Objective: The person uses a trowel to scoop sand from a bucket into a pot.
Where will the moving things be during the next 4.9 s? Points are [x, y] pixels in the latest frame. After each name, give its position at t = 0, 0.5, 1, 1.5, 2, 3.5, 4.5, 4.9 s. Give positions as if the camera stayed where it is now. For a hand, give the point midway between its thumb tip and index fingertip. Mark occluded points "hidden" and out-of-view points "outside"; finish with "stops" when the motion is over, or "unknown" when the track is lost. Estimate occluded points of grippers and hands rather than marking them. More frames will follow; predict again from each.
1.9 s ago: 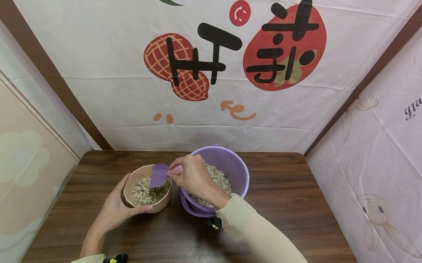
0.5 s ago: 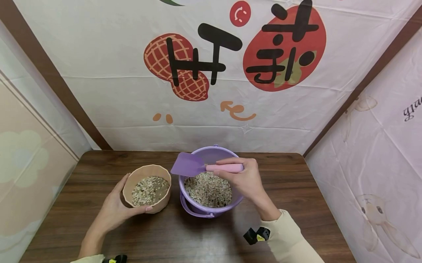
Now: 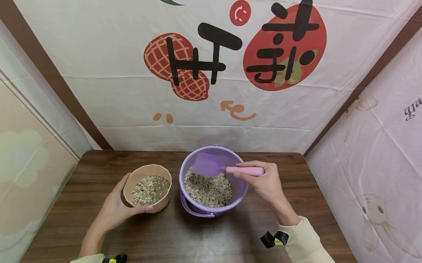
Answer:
purple trowel with pink handle: [224, 169] [235, 174] [238, 175] [237, 176] [237, 177] [226, 185] [220, 182] [218, 181]
right hand: [227, 170] [238, 174] [242, 175] [241, 175] [240, 177] [226, 183] [219, 181] [217, 179]

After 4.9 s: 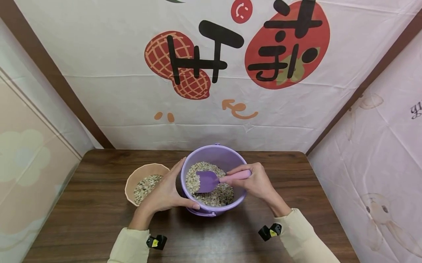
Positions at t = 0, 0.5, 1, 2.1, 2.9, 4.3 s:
purple trowel with pink handle: [219, 180] [219, 176] [226, 173] [236, 174] [236, 174] [187, 169]
left hand: [187, 180] [186, 180] [186, 180] [172, 179] [134, 184] unknown
right hand: [218, 178] [221, 176] [230, 173] [241, 174] [241, 175] [191, 169]

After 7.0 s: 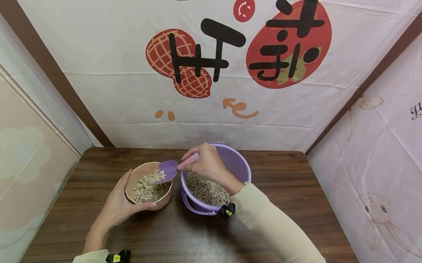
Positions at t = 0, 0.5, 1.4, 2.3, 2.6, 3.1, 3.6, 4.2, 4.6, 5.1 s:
purple trowel with pink handle: [177, 168] [178, 167] [178, 167] [185, 163] [193, 162] [210, 162] [221, 164] [232, 168] [234, 171] [234, 172]
right hand: [172, 165] [173, 164] [173, 164] [182, 162] [193, 161] [214, 161] [226, 163] [236, 167] [238, 170] [237, 171]

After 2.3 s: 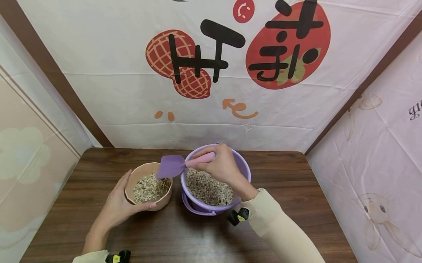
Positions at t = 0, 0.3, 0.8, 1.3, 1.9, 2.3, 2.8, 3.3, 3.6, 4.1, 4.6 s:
purple trowel with pink handle: [185, 164] [193, 163] [210, 162] [221, 164] [232, 168] [234, 172] [234, 173] [234, 173] [236, 176] [237, 180] [232, 181]
right hand: [181, 162] [193, 161] [213, 161] [226, 163] [236, 168] [237, 171] [237, 172] [237, 172] [237, 175] [234, 180] [229, 180]

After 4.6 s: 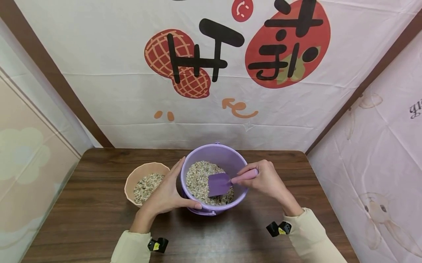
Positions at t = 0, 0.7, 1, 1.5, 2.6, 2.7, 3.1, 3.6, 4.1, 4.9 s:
purple trowel with pink handle: [231, 181] [226, 182] [222, 180] [220, 178] [229, 170] [231, 170] [234, 171] stops
right hand: [229, 180] [224, 181] [222, 179] [220, 177] [234, 171] [236, 171] [239, 172] stops

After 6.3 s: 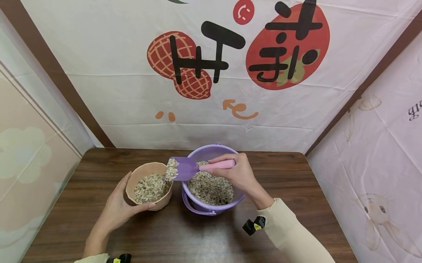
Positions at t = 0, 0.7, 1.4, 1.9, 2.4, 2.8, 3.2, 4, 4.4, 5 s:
purple trowel with pink handle: [198, 168] [190, 166] [189, 165] [188, 165] [187, 170] [186, 170] [186, 171] [191, 167] [208, 165] [232, 174]
right hand: [200, 167] [190, 164] [187, 163] [186, 163] [183, 168] [180, 170] [179, 170] [188, 166] [211, 167] [235, 176]

